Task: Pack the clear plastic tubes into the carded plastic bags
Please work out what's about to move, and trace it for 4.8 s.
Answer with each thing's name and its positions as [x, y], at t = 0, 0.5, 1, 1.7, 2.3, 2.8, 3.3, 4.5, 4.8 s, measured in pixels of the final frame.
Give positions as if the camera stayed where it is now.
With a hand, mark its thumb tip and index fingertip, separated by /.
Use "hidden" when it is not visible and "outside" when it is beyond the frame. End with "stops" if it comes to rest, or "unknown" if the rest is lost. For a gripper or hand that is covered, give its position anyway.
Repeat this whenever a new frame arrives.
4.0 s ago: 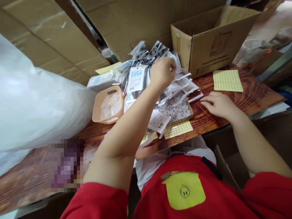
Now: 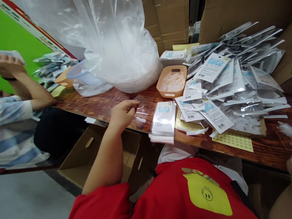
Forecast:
empty clear bag with white strip: [143, 113] [154, 101] [151, 99] stops
carded plastic bag: [164, 118] [164, 118] [164, 119] [164, 119] [162, 121] [156, 126] [205, 131] [280, 126] [284, 129]
bunch of clear plastic tubes: hidden hidden hidden [162, 132] [159, 131] [156, 139] [207, 162] hidden hidden
left hand: [134, 107]/[140, 103] [149, 102]/[155, 98] [156, 132]/[161, 119] [156, 126]/[162, 123] [154, 127]/[148, 117] [152, 135]/[144, 123] unknown

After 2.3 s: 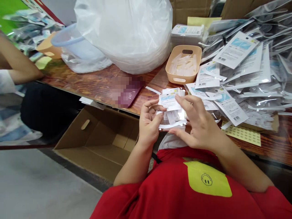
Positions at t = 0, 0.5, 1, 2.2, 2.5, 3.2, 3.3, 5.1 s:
carded plastic bag: [172, 107] [167, 112] [228, 121] outside outside [291, 129] stops
bunch of clear plastic tubes: [172, 118] [171, 126] [238, 154] hidden hidden hidden hidden hidden
left hand: [165, 113]/[158, 102] [166, 121]/[159, 106] unknown
right hand: [170, 129]/[171, 99] [175, 128]/[167, 112] [255, 158]/[259, 147] [284, 123]/[278, 119] [267, 110]/[259, 108] outside/[289, 106] outside [175, 72]/[176, 69]

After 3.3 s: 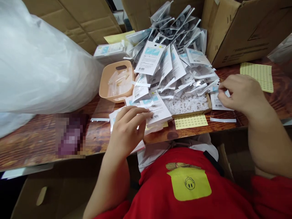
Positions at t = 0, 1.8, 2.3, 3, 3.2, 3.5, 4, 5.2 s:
carded plastic bag: hidden [123, 129] [119, 129] [102, 139] [100, 142] [90, 149] [130, 143] [218, 95]
bunch of clear plastic tubes: hidden hidden [94, 143] [103, 155] [102, 158] [96, 175] hidden hidden
left hand: [145, 119]/[154, 116] [113, 147]/[117, 138] [103, 142]/[112, 131] [97, 150]/[81, 142] [91, 156]/[69, 150] [84, 168]/[49, 170] [134, 183]/[120, 175] [126, 116]/[120, 110]
right hand: [218, 91]/[217, 90] [115, 92]/[115, 89] [96, 145]/[76, 148] [101, 179]/[90, 140] [104, 177]/[92, 140] [97, 167]/[92, 149] [150, 179]/[137, 184] [218, 88]/[217, 84]

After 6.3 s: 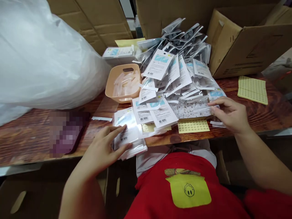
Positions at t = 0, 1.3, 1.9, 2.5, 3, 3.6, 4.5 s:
carded plastic bag: [127, 128] [120, 129] [117, 130] [106, 140] [103, 142] [165, 136] [217, 101]
bunch of clear plastic tubes: hidden hidden [101, 153] [106, 148] [104, 156] [168, 167] hidden
left hand: [130, 142]/[126, 126] [108, 142]/[112, 131] [103, 143]/[104, 132] [96, 145]/[80, 133] [93, 150]/[70, 138] [164, 175]/[165, 155] [126, 127]/[117, 119]
right hand: [211, 108]/[208, 106] [122, 92]/[121, 90] [100, 160]/[91, 157] [108, 151]/[91, 142] [107, 159]/[104, 132] [181, 151]/[176, 150] [216, 105]/[214, 100]

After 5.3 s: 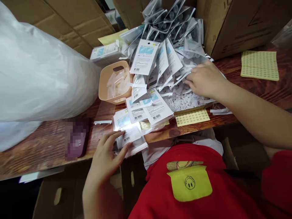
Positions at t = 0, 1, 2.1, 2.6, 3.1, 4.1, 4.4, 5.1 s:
bunch of clear plastic tubes: hidden [216, 91] [200, 105] hidden hidden hidden [183, 92] [185, 133]
left hand: [129, 141]/[124, 133] [126, 140]/[123, 132] [128, 142]/[123, 131] [126, 144]/[124, 131] [125, 142]/[121, 132] [124, 142]/[122, 133] [124, 142]/[119, 131] [182, 133]/[181, 128]
right hand: [184, 83]/[189, 84] [218, 93]/[219, 90] [196, 109]/[199, 100] [170, 90]/[171, 93] [177, 92]/[172, 91] [176, 92]/[176, 95] [177, 95]/[175, 90] [171, 141]/[181, 133]

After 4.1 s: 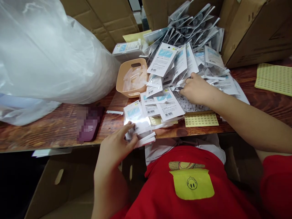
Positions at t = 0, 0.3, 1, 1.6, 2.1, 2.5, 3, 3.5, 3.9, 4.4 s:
carded plastic bag: [137, 119] [137, 119] [137, 119] [137, 119] [138, 120] [136, 121] [122, 129] [162, 118] [229, 118] [228, 111]
bunch of clear plastic tubes: hidden [196, 94] [198, 131] [176, 158] [138, 144] [135, 142] [119, 142] [158, 157] [230, 141] [230, 133]
left hand: [134, 134]/[132, 125] [134, 133]/[129, 122] [193, 132]/[193, 127] [172, 163]/[179, 161] [133, 137]/[133, 124] [131, 138]/[132, 130] [114, 137]/[118, 136] [141, 139]/[119, 138] [224, 143]/[235, 123] [221, 134]/[235, 120]
right hand: [187, 94]/[187, 97] [190, 96]/[188, 92] [185, 136]/[197, 129] [180, 164]/[170, 163] [150, 154]/[139, 154] [149, 150]/[137, 151] [125, 143]/[117, 139] [177, 181]/[170, 119] [231, 140]/[237, 127] [230, 132]/[235, 124]

